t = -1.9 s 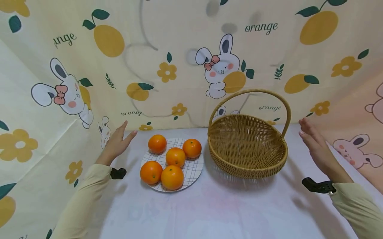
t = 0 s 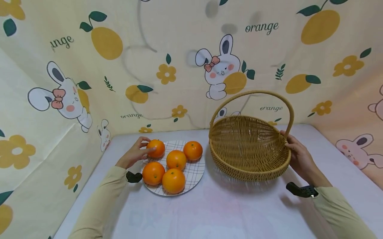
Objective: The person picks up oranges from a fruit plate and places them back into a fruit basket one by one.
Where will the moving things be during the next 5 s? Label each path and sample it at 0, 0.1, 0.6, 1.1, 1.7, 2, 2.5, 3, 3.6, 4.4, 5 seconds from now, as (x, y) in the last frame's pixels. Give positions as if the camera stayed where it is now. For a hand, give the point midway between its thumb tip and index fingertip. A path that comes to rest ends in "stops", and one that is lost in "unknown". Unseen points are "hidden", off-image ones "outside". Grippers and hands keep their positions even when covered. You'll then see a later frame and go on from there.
orange: (156, 149) (156, 149) (153, 152) (143, 143) (145, 135) (151, 134) (178, 135) (212, 141) (247, 129) (258, 125) (256, 145)
left hand: (156, 144) (156, 144) (155, 147) (144, 139) (147, 131) (152, 130) (180, 132) (213, 138) (252, 126) (261, 125) (259, 144)

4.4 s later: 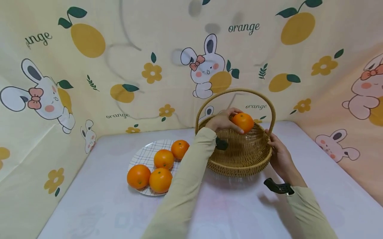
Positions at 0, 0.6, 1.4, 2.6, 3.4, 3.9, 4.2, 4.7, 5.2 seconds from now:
orange: (242, 123) (241, 142) (238, 148) stops
left hand: (246, 123) (244, 142) (241, 144) (246, 128) (202, 119) (157, 132) (140, 146) (140, 167) (143, 169)

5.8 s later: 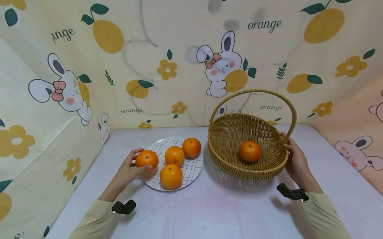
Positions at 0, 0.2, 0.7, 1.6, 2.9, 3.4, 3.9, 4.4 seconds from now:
orange: (147, 161) (146, 157) (154, 149) (185, 139) (235, 124) (238, 119) (242, 118) (239, 121)
left hand: (151, 157) (150, 153) (157, 145) (188, 133) (239, 117) (244, 112) (248, 112) (246, 115)

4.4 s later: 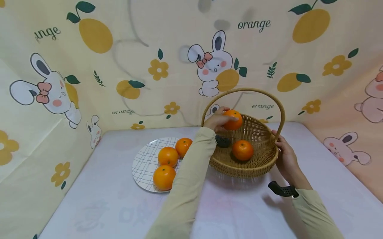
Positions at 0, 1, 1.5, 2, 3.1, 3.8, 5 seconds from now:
orange: (232, 120) (232, 133) (231, 136) (230, 137) (230, 141) stops
left hand: (238, 114) (238, 127) (237, 130) (234, 132) (232, 129) (241, 121) (198, 130)

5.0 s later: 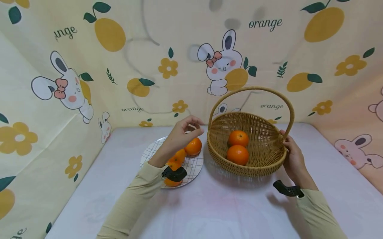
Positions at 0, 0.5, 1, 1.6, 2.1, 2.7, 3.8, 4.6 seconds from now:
yellowish orange: (172, 176) (172, 176) (172, 176) (172, 174) (174, 169) (174, 169) (202, 143) (226, 134)
left hand: (207, 128) (177, 146) (176, 162) (179, 170) (180, 165) (180, 165) (208, 139) (233, 130)

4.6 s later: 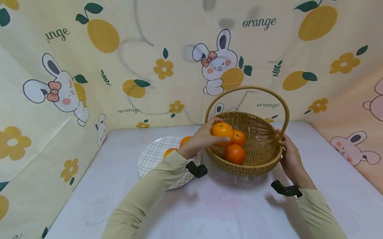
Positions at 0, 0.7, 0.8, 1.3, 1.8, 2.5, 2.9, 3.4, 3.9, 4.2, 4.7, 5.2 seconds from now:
yellowish orange: (222, 134) (228, 136) (229, 135) (227, 138) (226, 145) (224, 151) stops
left hand: (230, 130) (236, 132) (236, 133) (235, 134) (234, 142) (231, 149) (232, 147) (238, 140) (228, 133) (215, 127) (185, 125) (175, 142)

